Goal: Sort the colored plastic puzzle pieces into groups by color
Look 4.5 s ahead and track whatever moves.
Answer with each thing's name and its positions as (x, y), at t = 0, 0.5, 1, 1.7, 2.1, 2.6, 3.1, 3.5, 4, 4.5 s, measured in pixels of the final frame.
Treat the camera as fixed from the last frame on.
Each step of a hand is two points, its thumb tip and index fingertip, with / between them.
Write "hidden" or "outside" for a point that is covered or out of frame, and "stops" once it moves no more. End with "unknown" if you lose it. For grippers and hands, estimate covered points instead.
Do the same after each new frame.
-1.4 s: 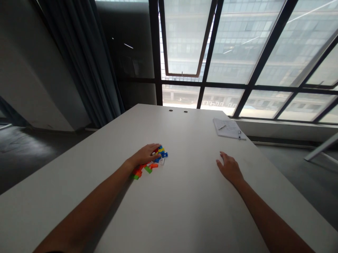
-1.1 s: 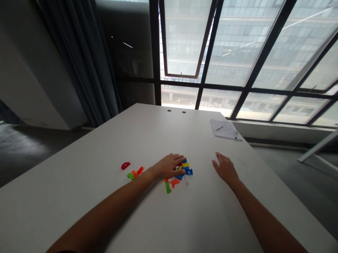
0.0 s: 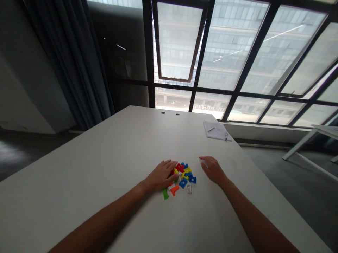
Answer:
small blue puzzle piece: (184, 165) (184, 165) (184, 163) (190, 160) (190, 157) (192, 156) (195, 153) (201, 143) stops
blue puzzle piece: (193, 180) (193, 180) (193, 180) (193, 180) (193, 180) (193, 180) (193, 180) (193, 180) (193, 180) (199, 169)
left hand: (178, 176)/(179, 164) (169, 160)/(172, 159) (170, 160)/(175, 159) (168, 158)/(171, 158) (170, 161)/(172, 163) (171, 162)/(166, 169) (169, 158)/(163, 165) (170, 159)/(164, 167) (172, 165)/(171, 168) (172, 164)/(169, 167)
right hand: (202, 163)/(199, 159) (193, 169)/(184, 166) (192, 162)/(184, 162) (195, 158)/(191, 153) (192, 160)/(190, 155) (197, 160)/(196, 155) (199, 156)/(197, 155) (203, 146)/(202, 143) (197, 164)/(195, 164) (202, 170)/(199, 169)

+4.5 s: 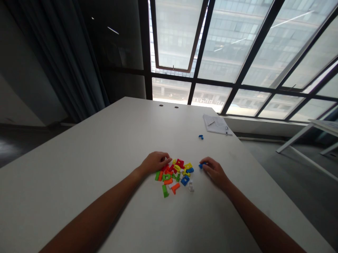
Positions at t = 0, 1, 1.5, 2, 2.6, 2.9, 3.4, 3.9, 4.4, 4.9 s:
blue puzzle piece: (201, 166) (196, 149) (201, 139) (201, 139) (201, 139) (201, 139) (201, 139) (201, 139) (201, 139) hidden
narrow blue puzzle piece: (190, 170) (190, 170) (190, 170) (190, 171) (192, 170) (203, 156) (199, 148) (198, 138) stops
left hand: (171, 160)/(169, 163) (170, 156)/(168, 163) (169, 154)/(168, 161) (169, 154)/(168, 161) (167, 151)/(166, 158) stops
right hand: (202, 166)/(199, 165) (198, 153)/(196, 151) (199, 146)/(198, 142) (196, 173)/(192, 172) (196, 170)/(195, 170) (205, 157)/(205, 158) (200, 155)/(200, 148) (197, 146)/(200, 138) (191, 171)/(186, 168) (195, 159)/(192, 160)

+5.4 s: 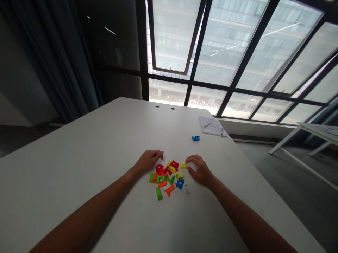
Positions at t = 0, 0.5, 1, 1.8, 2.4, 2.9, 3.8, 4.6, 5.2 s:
yellow block puzzle piece: (184, 166) (185, 162) (185, 159) (175, 136) stops
red block puzzle piece: (175, 164) (175, 164) (175, 164) (175, 164) (175, 164) (175, 167) (176, 158) (162, 152) (151, 134)
left hand: (163, 152)/(162, 160) (163, 153)/(162, 161) (163, 152)/(162, 160) (163, 151)/(162, 159) (163, 152)/(162, 160) (163, 152)/(162, 160) (166, 159)/(167, 167) (162, 154)/(162, 147) (154, 136)/(148, 133)
right hand: (188, 166)/(186, 164) (188, 163)/(187, 163) (189, 162)/(185, 159) (175, 145)/(175, 138) (180, 166)/(173, 161) (179, 168)/(177, 167) (182, 161)/(177, 157) stops

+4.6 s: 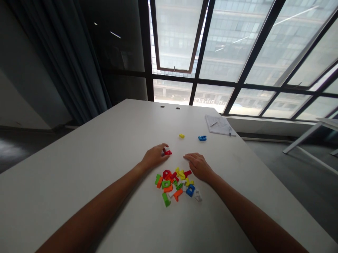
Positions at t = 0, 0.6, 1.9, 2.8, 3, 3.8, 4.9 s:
yellow puzzle piece: hidden hidden hidden (180, 172) (180, 172) (184, 164) (183, 163)
red block puzzle piece: (168, 153) (157, 135) stops
small red puzzle piece: (187, 173) (187, 173) (176, 162) (155, 141) stops
left hand: (169, 155)/(168, 148) (160, 136)/(154, 133) (176, 165)/(177, 158) (158, 150)/(156, 145) (159, 150)/(156, 143) (178, 167)/(178, 161) (178, 168)/(178, 165)
right hand: (190, 162)/(183, 157) (190, 162)/(184, 160) (183, 165)/(177, 161) (184, 165)/(179, 160) (184, 164)/(179, 160) (186, 162)/(184, 161) (184, 161)/(183, 161)

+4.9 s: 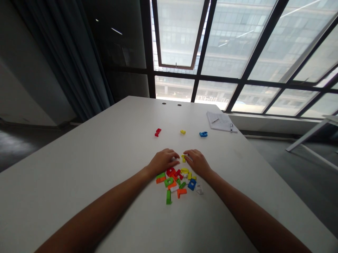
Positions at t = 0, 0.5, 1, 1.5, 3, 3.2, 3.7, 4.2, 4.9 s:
yellow puzzle piece: (184, 158) (184, 157) (185, 144) (185, 135) stops
curved yellow puzzle piece: (184, 170) (184, 170) (184, 170) (184, 170) (182, 158) (182, 157) (182, 157) (186, 153) (183, 132)
left hand: (179, 162)/(179, 160) (178, 160)/(179, 159) (178, 158)/(179, 159) (178, 158)/(178, 159) (180, 161)/(180, 157) (180, 160)/(180, 155) (180, 160)/(181, 155) (176, 155)/(179, 150) (176, 156)/(178, 157)
right hand: (185, 156)/(184, 156) (186, 162)/(184, 163) (186, 153)/(186, 151) (183, 142)/(184, 138) (185, 161)/(184, 152) (186, 160)/(185, 153) (186, 160)/(186, 155) (190, 156)/(188, 153) (184, 139)/(186, 131)

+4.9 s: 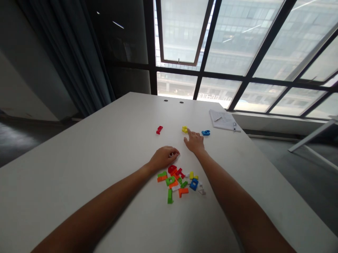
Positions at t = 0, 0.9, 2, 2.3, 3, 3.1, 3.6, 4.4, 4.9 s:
red arch puzzle piece: (172, 169) (173, 168) (184, 156) (183, 155) (182, 155) (180, 152) (161, 140) (165, 127) (165, 129)
left hand: (178, 154)/(179, 155) (171, 173)/(179, 164) (181, 159)/(183, 153) (181, 158)/(181, 152) (180, 159)/(181, 154) (177, 155)/(177, 150) (162, 142)/(158, 139) (170, 138)/(171, 132) (175, 163)/(177, 160)
right hand: (185, 138)/(188, 129) (190, 158)/(186, 158) (187, 156)/(186, 156) (187, 158)/(185, 153) (186, 157)/(184, 153) (187, 156)/(184, 151) (186, 158)/(183, 156) (186, 157)/(182, 155) (182, 171)/(180, 170)

